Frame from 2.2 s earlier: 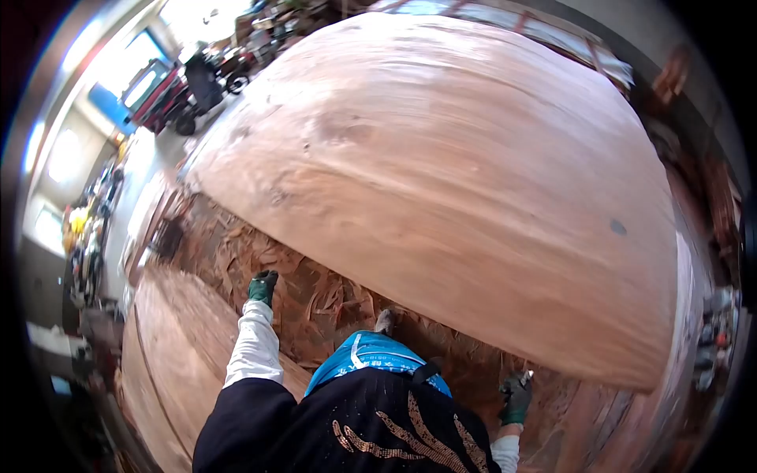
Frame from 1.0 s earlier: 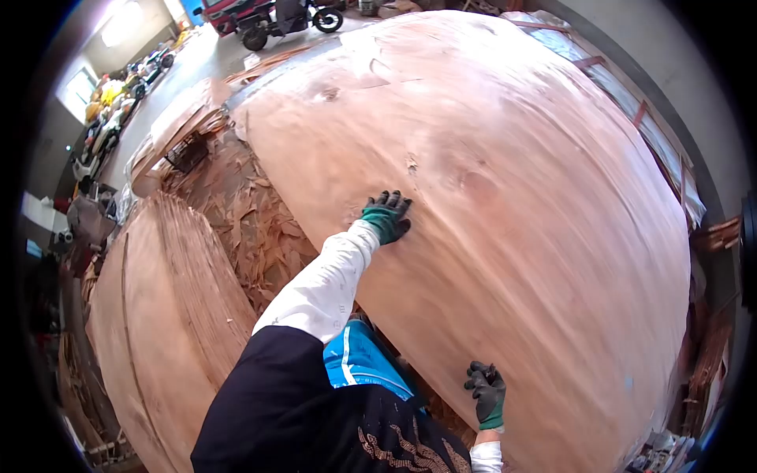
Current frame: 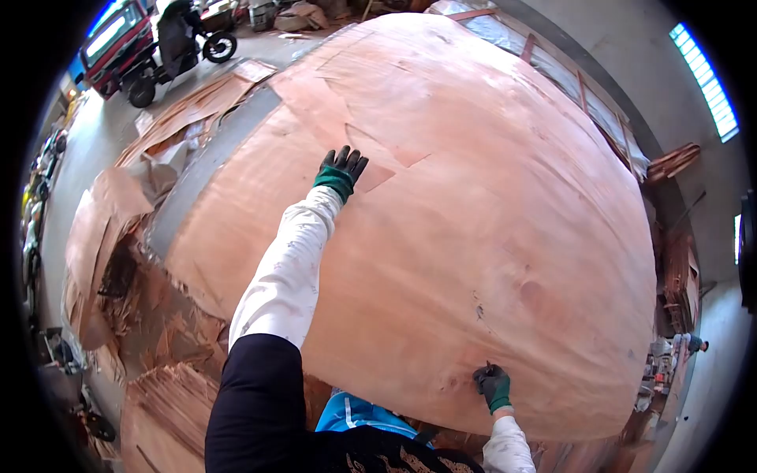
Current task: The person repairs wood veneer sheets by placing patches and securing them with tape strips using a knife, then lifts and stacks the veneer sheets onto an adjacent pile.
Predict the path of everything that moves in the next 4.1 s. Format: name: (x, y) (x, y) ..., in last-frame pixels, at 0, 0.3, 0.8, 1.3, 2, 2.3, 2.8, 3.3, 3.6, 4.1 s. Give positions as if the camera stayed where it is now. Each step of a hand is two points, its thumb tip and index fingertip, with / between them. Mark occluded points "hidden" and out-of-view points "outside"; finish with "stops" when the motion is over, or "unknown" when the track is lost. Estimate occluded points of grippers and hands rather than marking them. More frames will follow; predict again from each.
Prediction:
small utility knife: (488, 368) (488, 370) (488, 367) (481, 381) (519, 375) (504, 351) (581, 349) (541, 381) (539, 381) (522, 357)
long ragged veneer scrap: (337, 130) (332, 130) (356, 166) (490, 305) (461, 308) (452, 298) (545, 304) (499, 317) (499, 318) (470, 290)
left hand: (346, 187)/(364, 158) (349, 179)/(353, 176) (400, 200)/(413, 190) (526, 337)/(548, 321) (406, 315)/(414, 284) (393, 294)/(403, 288) (481, 277)/(498, 278) (451, 298)/(454, 274) (445, 295)/(450, 270) (468, 338)/(487, 307)
right hand: (478, 373)/(479, 372) (480, 374)/(478, 373) (482, 369)/(480, 371) (475, 388)/(475, 388) (514, 381)/(522, 366) (506, 352)/(508, 347) (577, 357)/(583, 346) (541, 386)/(544, 376) (537, 386)/(538, 377) (523, 362)/(525, 354)

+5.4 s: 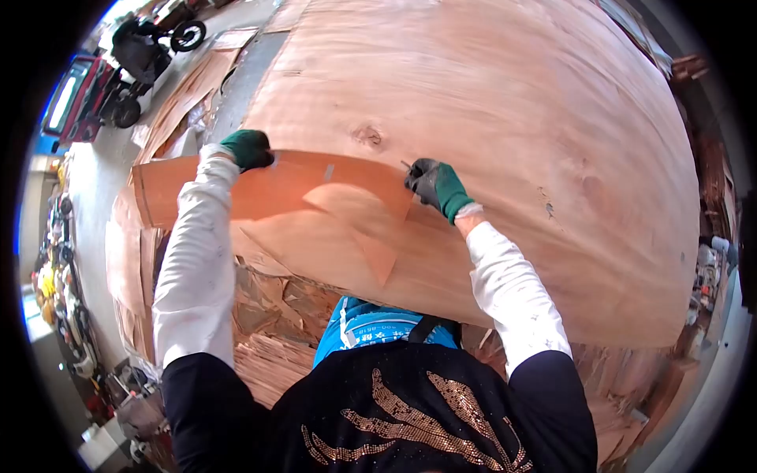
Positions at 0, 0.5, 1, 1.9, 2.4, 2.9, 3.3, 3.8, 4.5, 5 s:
small utility knife: (410, 168) (416, 128) (413, 123) (409, 116) (391, 131) (404, 147) (414, 161) (408, 161) hidden hidden
long ragged veneer scrap: (284, 183) (296, 149) (293, 147) (293, 147) (293, 147) (293, 147) (292, 150) (302, 155) (275, 102) (258, 123)
left hand: (268, 158)/(263, 150) (355, 158)/(350, 132) (349, 144)/(344, 114) (353, 157)/(359, 137) (354, 157)/(362, 134) (355, 157)/(363, 135) (319, 159)/(321, 117) (274, 153)/(278, 153) (230, 116)/(225, 99) (281, 316)/(296, 301)
right hand: (408, 179)/(410, 179) (417, 136)/(421, 129) (354, 135)/(354, 130) (368, 133)/(365, 129) (402, 137)/(393, 133) (419, 146)/(417, 133) (401, 159)/(388, 146) (398, 161)/(391, 147) (393, 157)/(386, 148) (402, 159)/(386, 146)

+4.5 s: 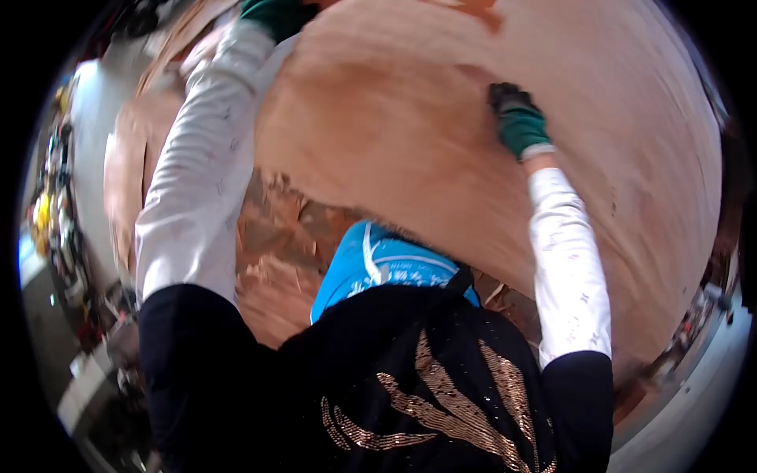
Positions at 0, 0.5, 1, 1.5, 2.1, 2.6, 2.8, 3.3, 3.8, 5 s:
small utility knife: hidden hidden hidden (446, 205) hidden hidden hidden (539, 137) (543, 140) hidden
long ragged veneer scrap: (355, 4) (324, 23) (324, 23) (324, 23) (324, 23) (324, 23) (324, 23) (324, 23) (324, 23) (307, 36)
white perforated tape strip: (370, 252) (377, 270) (372, 258) (403, 217) (438, 127) (481, 74) (479, 74) (465, 94) (257, 100) (287, 217)
small veneer patch: (477, 76) (477, 76) (477, 76) (477, 76) (477, 76) (499, 78) (495, 79) (486, 79) stops
left hand: outside (350, 258)/(371, 240) (324, 224)/(335, 208) (420, 196)/(441, 204) (451, 134)/(452, 138) (497, 76)/(497, 87) (499, 77)/(494, 90) (472, 96)/(466, 104) (200, 99)/(215, 83) (166, 352)/(149, 337)
right hand: (502, 104)/(493, 91) (507, 108)/(492, 88) (384, 269)/(377, 258) (446, 203)/(417, 193) (523, 119)/(516, 99) (515, 106)/(504, 86) (511, 96)/(499, 72) (492, 107)/(480, 84) (495, 108)/(479, 85) outside

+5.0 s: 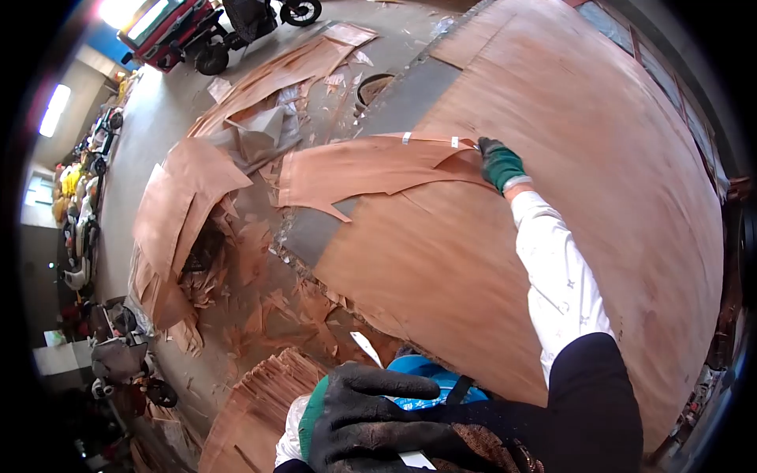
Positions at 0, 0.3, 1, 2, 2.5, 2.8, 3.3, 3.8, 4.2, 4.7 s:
long ragged veneer scrap: (384, 166) (426, 176) (476, 265) (462, 226) (462, 226) (462, 226) (473, 253) (572, 366) (597, 399) (593, 407)
white perforated tape strip: (378, 361) outside (480, 418) (450, 156) (417, 120) (450, 254) outside outside stops
left hand: outside outside/(494, 465) (562, 412)/(564, 393) (469, 129)/(469, 126) (433, 97)/(425, 102) (506, 198)/(518, 202) (495, 465)/(544, 424) (555, 334)/(560, 334) (601, 383)/(610, 381) (597, 389)/(601, 378)
right hand: (487, 152)/(479, 138) (538, 183)/(527, 164) (573, 317)/(569, 302) (506, 148)/(495, 125) (473, 150)/(471, 137) (514, 183)/(510, 167) (520, 292)/(524, 277) (595, 400)/(611, 379) (610, 416)/(611, 397) (612, 410)/(608, 406)

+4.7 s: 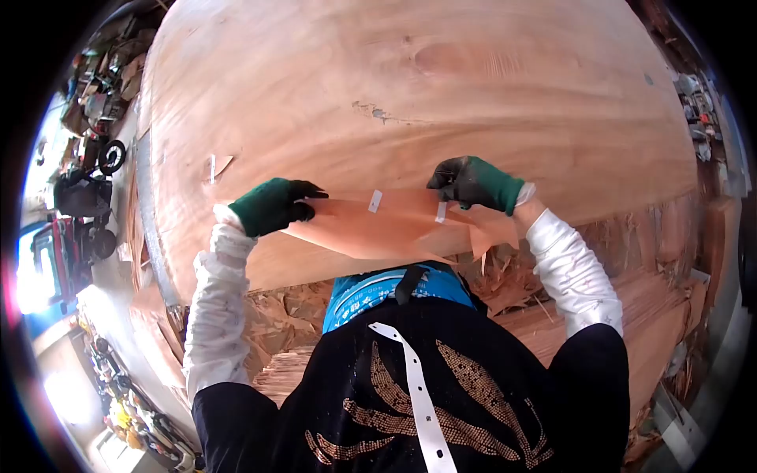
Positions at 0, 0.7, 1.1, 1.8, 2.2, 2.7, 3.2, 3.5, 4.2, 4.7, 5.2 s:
small utility knife: hidden (430, 100) (389, 106) (371, 128) (394, 121) (388, 111) (382, 101) (379, 96) (363, 90) hidden hidden
long ragged veneer scrap: (367, 225) (350, 129) (349, 122) (351, 122) (365, 127) (345, 125) stops
left hand: (310, 213)/(323, 193) (353, 121)/(338, 97) (335, 112)/(321, 92) (334, 120)/(333, 93) (372, 113)/(380, 97) (370, 113)/(374, 96) (367, 116)/(370, 100) (368, 114)/(372, 97) (370, 115)/(371, 97) (371, 115)/(377, 97) (372, 115)/(378, 98)
right hand: (440, 196)/(437, 195) (432, 104)/(430, 99) (390, 112)/(388, 101) (385, 137)/(376, 135) (404, 127)/(400, 128) (397, 76)/(382, 76) (348, 95)/(335, 100) (377, 90)/(372, 92) (377, 92)/(363, 89) (478, 142)/(467, 131) (440, 101)/(436, 92)

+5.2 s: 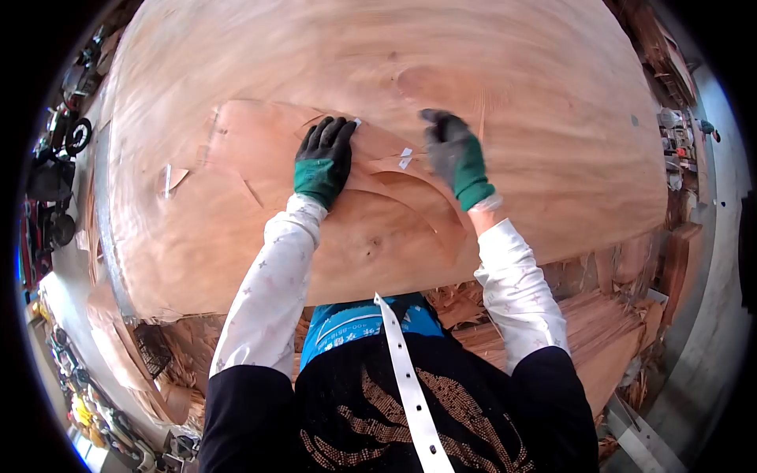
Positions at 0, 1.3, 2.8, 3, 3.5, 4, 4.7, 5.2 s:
small utility knife: hidden (410, 159) (408, 153) (407, 150) (408, 148) (406, 147) (371, 168) hidden
white perforated tape strip: (409, 384) (306, 161) (333, 124) (332, 124) (329, 138) (274, 152) (269, 166) (383, 155)
left hand: (345, 143)/(355, 125) (293, 165)/(298, 162) (327, 128)/(324, 126) (327, 129)/(325, 125) (329, 134)/(328, 131) (266, 155)/(274, 152) (258, 158)/(251, 154) (369, 166)/(374, 157)
right hand: (423, 138)/(421, 127) (356, 141)/(358, 126) (353, 132)/(346, 109) (355, 132)/(347, 111) (346, 143)/(337, 118) (342, 146)/(336, 120) (306, 164)/(305, 147) (432, 164)/(431, 149)

